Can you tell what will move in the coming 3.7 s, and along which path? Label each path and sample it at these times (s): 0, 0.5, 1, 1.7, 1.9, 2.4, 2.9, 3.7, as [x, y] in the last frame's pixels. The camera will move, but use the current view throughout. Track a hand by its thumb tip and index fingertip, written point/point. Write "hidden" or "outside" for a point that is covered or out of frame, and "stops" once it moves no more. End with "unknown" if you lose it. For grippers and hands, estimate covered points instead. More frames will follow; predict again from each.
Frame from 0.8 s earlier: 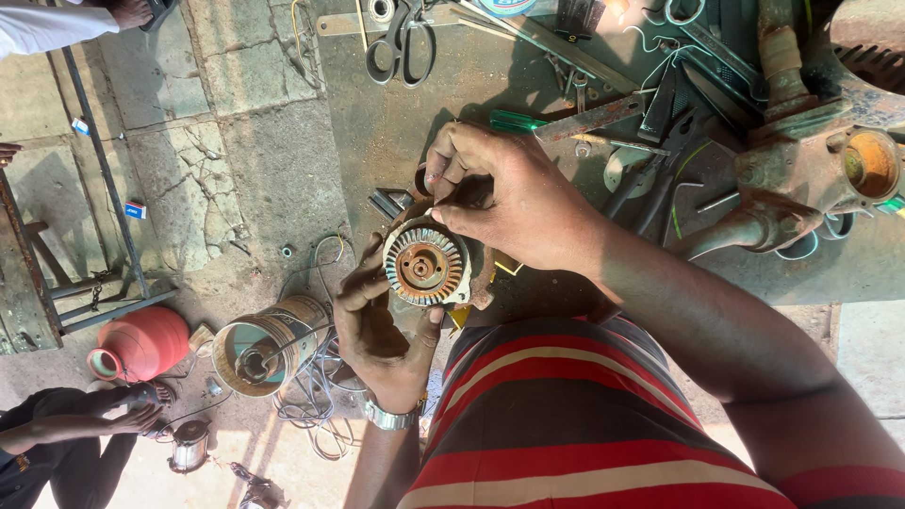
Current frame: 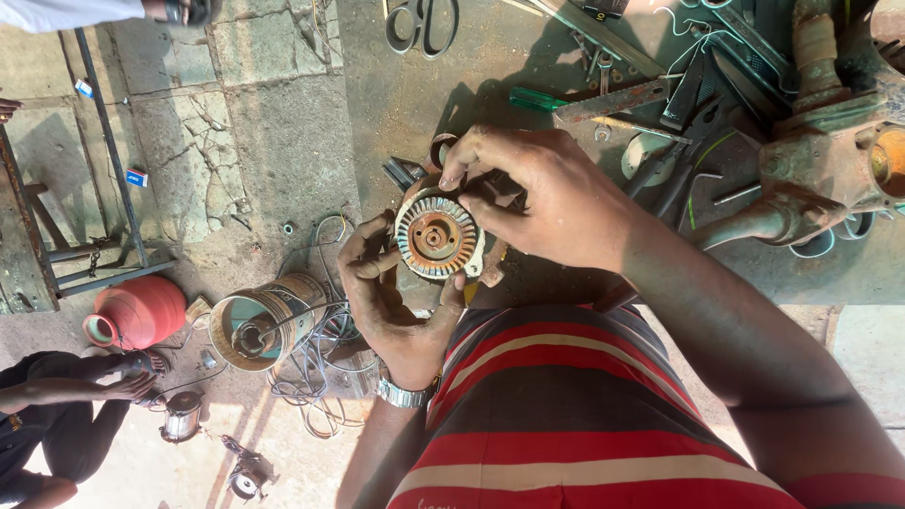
round rusty pump impeller with metal housing plate: [436, 236] [448, 225] [474, 226] [495, 251] [494, 254] [478, 247] [452, 238] [463, 226]
left hand: [463, 277]/[401, 251] [415, 256]/[409, 247] [444, 254]/[424, 237] [436, 277]/[416, 196] [438, 285]/[418, 206] [431, 278]/[418, 209] [442, 279]/[414, 205] [438, 265]/[430, 205]
right hand: [467, 206]/[455, 177] [491, 222]/[473, 177] [518, 257]/[509, 181] [560, 292]/[572, 201] [555, 300]/[568, 211] [524, 289]/[530, 202] [498, 270]/[497, 189] [501, 268]/[508, 169]

